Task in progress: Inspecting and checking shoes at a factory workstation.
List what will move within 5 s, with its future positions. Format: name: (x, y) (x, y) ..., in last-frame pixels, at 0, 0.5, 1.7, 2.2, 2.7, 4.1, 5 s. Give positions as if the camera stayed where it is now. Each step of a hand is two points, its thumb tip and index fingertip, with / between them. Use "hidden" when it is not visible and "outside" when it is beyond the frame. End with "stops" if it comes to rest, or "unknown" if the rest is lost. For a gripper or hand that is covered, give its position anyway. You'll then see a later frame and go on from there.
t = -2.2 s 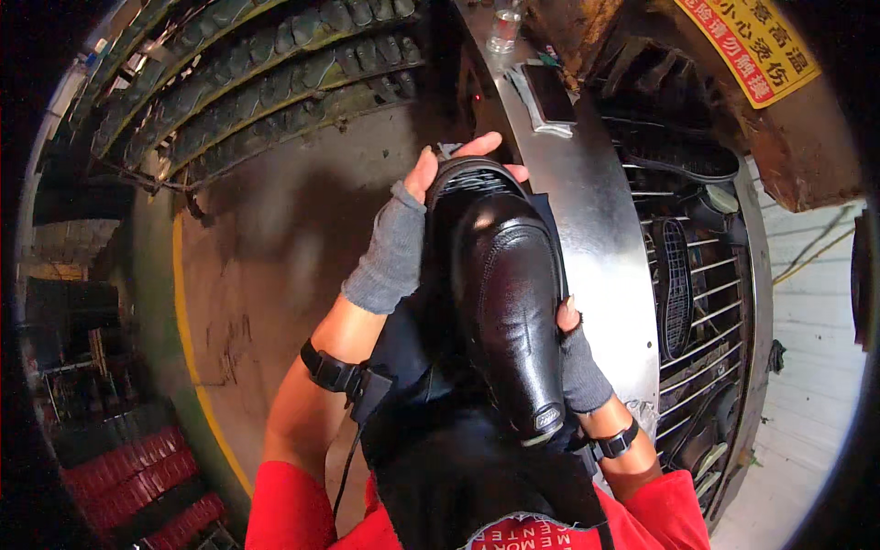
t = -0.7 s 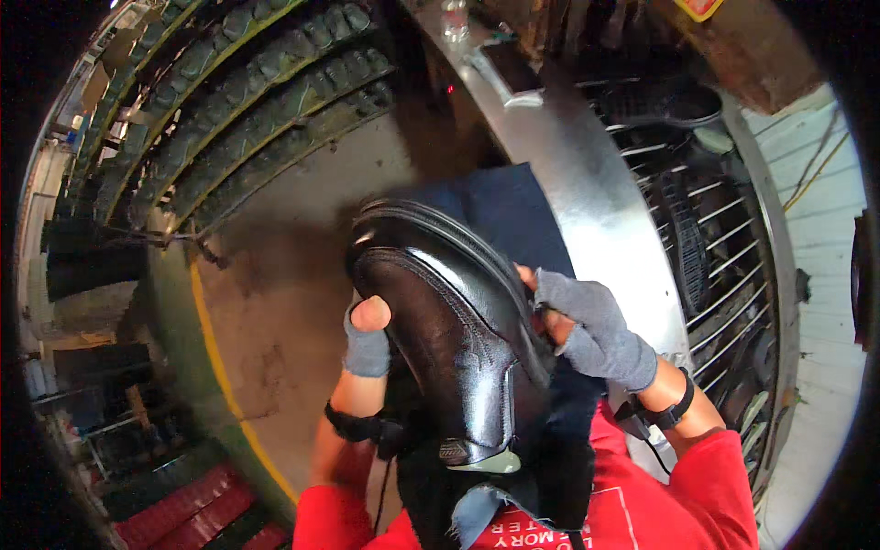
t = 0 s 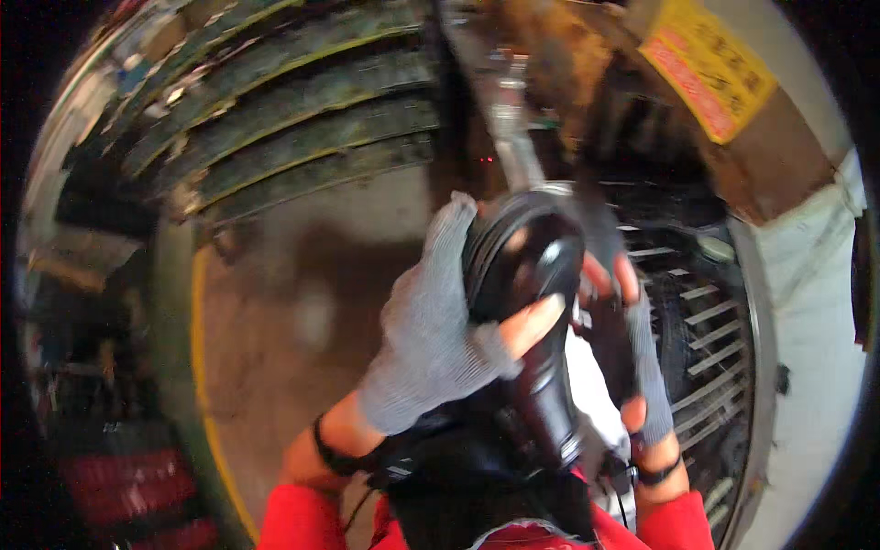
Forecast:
black leather boot: (529, 323) (570, 368) (489, 343) (491, 310) (489, 298) (730, 441) (730, 441)
black rubber sole: (670, 330) (670, 330) (670, 330) (670, 330) (670, 330) (662, 358) (483, 344)
black rubber sole: (667, 209) (667, 209) (667, 209) (667, 209) (667, 209) (667, 209) (677, 291)
left hand: (544, 311)/(483, 211) (529, 382)/(486, 300) (484, 341)/(472, 280) (489, 332)/(472, 287) (487, 305)/(468, 264) (482, 327)/(489, 321) (484, 351)/(489, 345)
right hand: (600, 410)/(584, 275) (628, 369)/(581, 359) (514, 323)/(515, 293) (508, 323)/(515, 297) (497, 308)/(500, 269) (674, 389)/(709, 368) (656, 329)/(667, 327)

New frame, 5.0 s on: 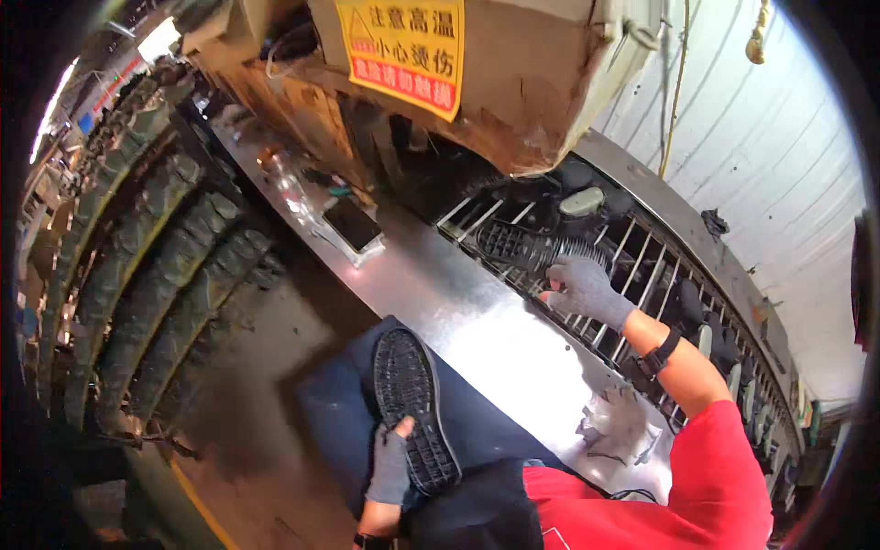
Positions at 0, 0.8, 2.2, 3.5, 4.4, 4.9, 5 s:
black leather boot: (584, 209) (596, 257) (399, 414) (359, 495) (350, 452) (436, 417) (430, 421)
black rubber sole: (414, 410) (413, 410) (328, 396) (335, 431) (385, 415) (387, 426) (379, 427)
black rubber sole: (539, 252) (557, 288) stops
left hand: (410, 422)/(414, 412) (396, 425)/(390, 409) (260, 365)/(301, 325) (298, 507)/(265, 415) (301, 446)/(296, 389) (437, 452)/(342, 414) (437, 456)/(344, 420)
right hand: (546, 294)/(557, 283) (618, 236)/(590, 242) (433, 376)/(404, 402) (391, 454)/(394, 426) (410, 496)/(352, 374) (501, 387)/(467, 376) (498, 388)/(470, 376)

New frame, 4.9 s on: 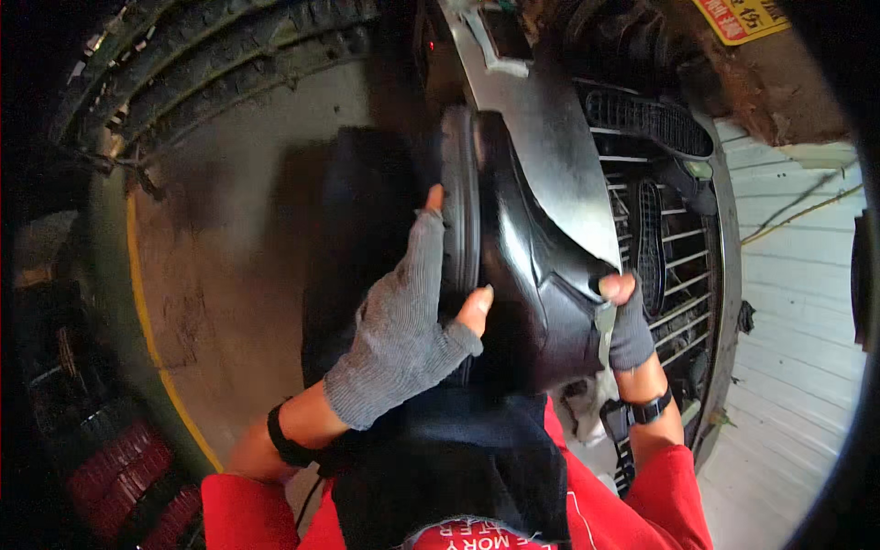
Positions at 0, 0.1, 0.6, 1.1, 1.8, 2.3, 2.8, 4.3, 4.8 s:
black leather boot: (536, 268) (533, 263) (454, 250) (437, 257) (452, 248) (459, 269) (449, 255) (696, 382) (696, 382)
black rubber sole: (459, 241) (452, 234) (440, 242) (432, 254) (441, 202) (440, 179) (444, 241) hidden hidden
black rubber sole: (649, 247) (649, 247) (649, 247) (649, 247) (649, 247) (649, 247) (649, 247) (533, 239) (442, 245)
left hand: (493, 310)/(425, 187) (497, 314)/(422, 196) (416, 303)/(456, 292) (436, 215)/(423, 148) (439, 221)/(417, 168) (442, 192)/(423, 152) (412, 286)/(407, 137) (427, 213)/(442, 220) (436, 265)/(441, 248)
right hand: (600, 287)/(545, 252) (597, 286)/(547, 254) (496, 193)/(487, 153) (463, 184)/(461, 166) (461, 215)/(467, 184) (446, 203)/(457, 157) (475, 275)/(450, 155) (590, 268)/(619, 206) (685, 220)/(682, 230)

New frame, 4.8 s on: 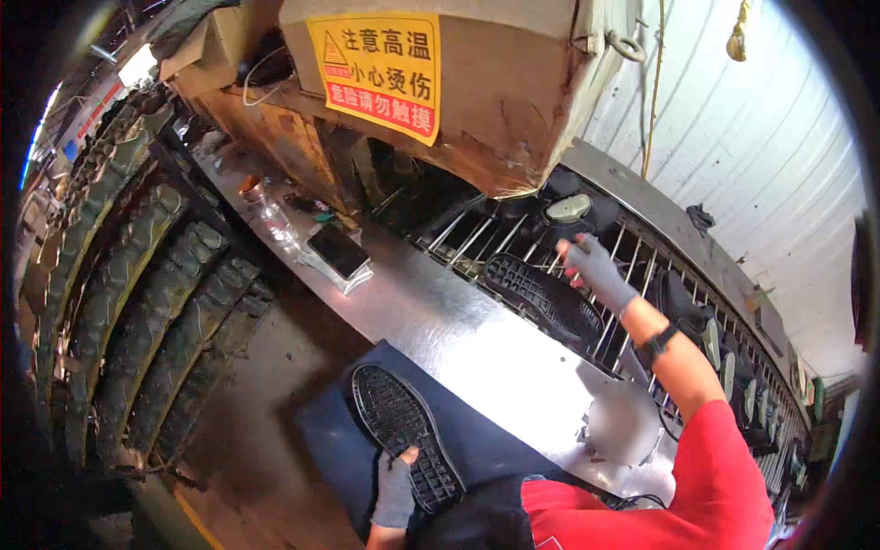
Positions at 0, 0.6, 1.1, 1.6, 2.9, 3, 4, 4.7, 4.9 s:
black leather boot: (575, 216) (596, 242) (480, 394) (429, 436) (384, 465) (364, 484) (432, 498) (464, 437) (455, 436)
black rubber sole: (406, 437) (416, 430) (420, 449) (388, 404) (329, 405) (324, 413) hidden (426, 423) (416, 420)
left hand: (413, 451)/(411, 435) (413, 452)/(406, 436) (385, 381)/(353, 342) (363, 379)/(344, 361) (351, 495)/(310, 393) (343, 510)/(270, 414) (425, 489)/(377, 396) (450, 462)/(352, 429) (454, 475)/(354, 444)
right hand: (560, 246)/(573, 244) (587, 222)/(578, 229) (550, 415)/(503, 379) (449, 419)/(434, 434) (415, 426)/(402, 448) (385, 453)/(400, 469) (395, 455)/(352, 397) (536, 422)/(490, 403) (531, 430)/(487, 406)

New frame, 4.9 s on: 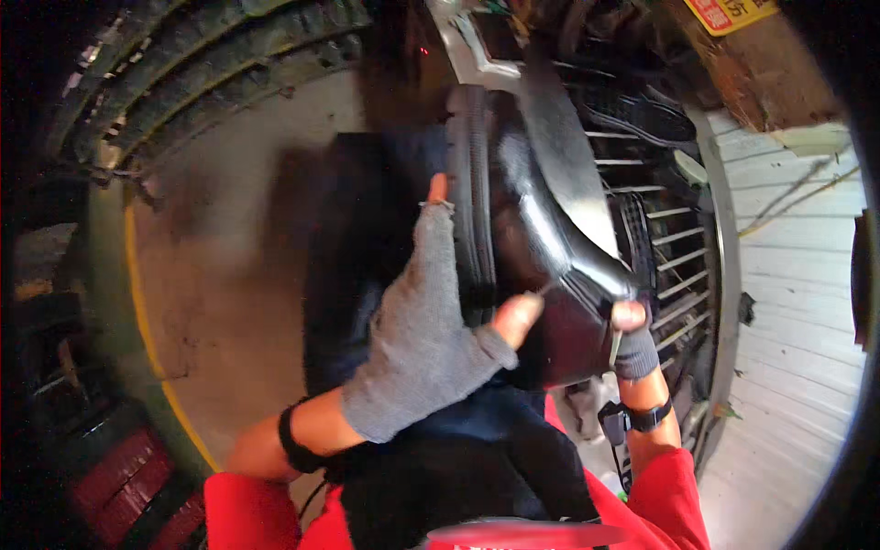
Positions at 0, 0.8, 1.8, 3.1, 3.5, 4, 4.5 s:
black leather boot: (543, 261) (434, 231) (438, 164) (657, 288) (704, 350) stops
black rubber sole: (470, 227) (437, 234) (443, 198) hidden hidden hidden hidden
black rubber sole: (635, 254) (635, 254) (635, 254) (635, 254) (635, 254) (511, 240) (442, 242)
black rubber sole: (635, 115) (635, 115) (635, 115) (635, 115) (635, 115) (635, 115) (643, 197)
left hand: (513, 303)/(438, 180) (397, 197)/(388, 143) (439, 208)/(414, 167) (493, 270)/(526, 229) (399, 233)/(406, 226) (439, 214)/(448, 213) (429, 256)/(434, 241)
right hand: (615, 313)/(557, 265) (470, 158)/(467, 139) (459, 211)/(465, 178) (685, 312)/(668, 312) (678, 337)/(706, 324) (561, 273)/(565, 201) (619, 244)/(625, 238)

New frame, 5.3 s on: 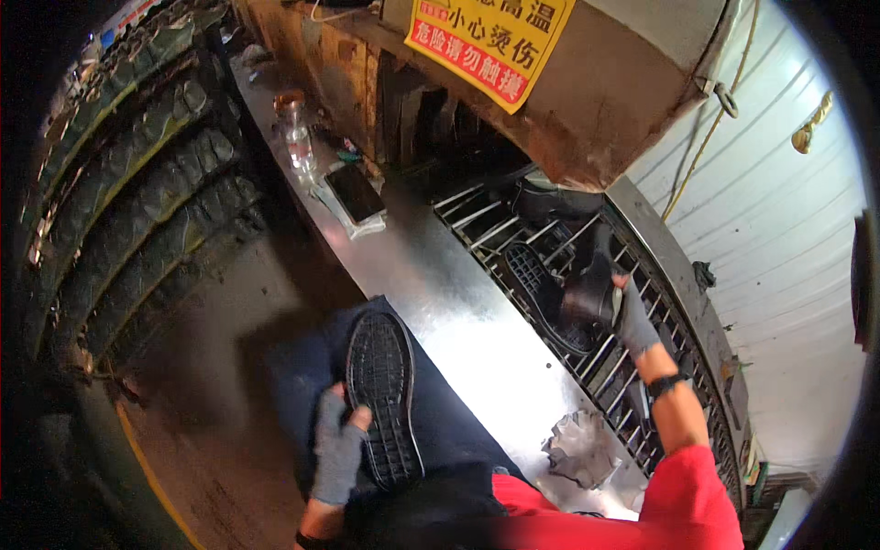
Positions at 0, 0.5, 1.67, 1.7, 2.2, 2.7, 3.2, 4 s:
black leather boot: (591, 286) (387, 418) (381, 417) (379, 417) (345, 450) (328, 486) (375, 463) (400, 441)
black rubber sole: (384, 399) (352, 393) (310, 356) (309, 356) (302, 355) (308, 401) (386, 334) (386, 395)
left hand: (359, 408)/(352, 387) (311, 360)/(337, 309) (242, 342)/(305, 298) (243, 344)/(307, 300) (319, 469)/(276, 349) (258, 492)/(238, 387) (361, 468)/(338, 347) (407, 438)/(292, 379)
right hand: (613, 274)/(592, 271) (465, 434)/(433, 382) (421, 388)/(388, 408) (420, 389)/(387, 410) (397, 422)/(381, 436) (367, 445)/(365, 405) (407, 384)/(385, 312) (479, 444)/(453, 387)

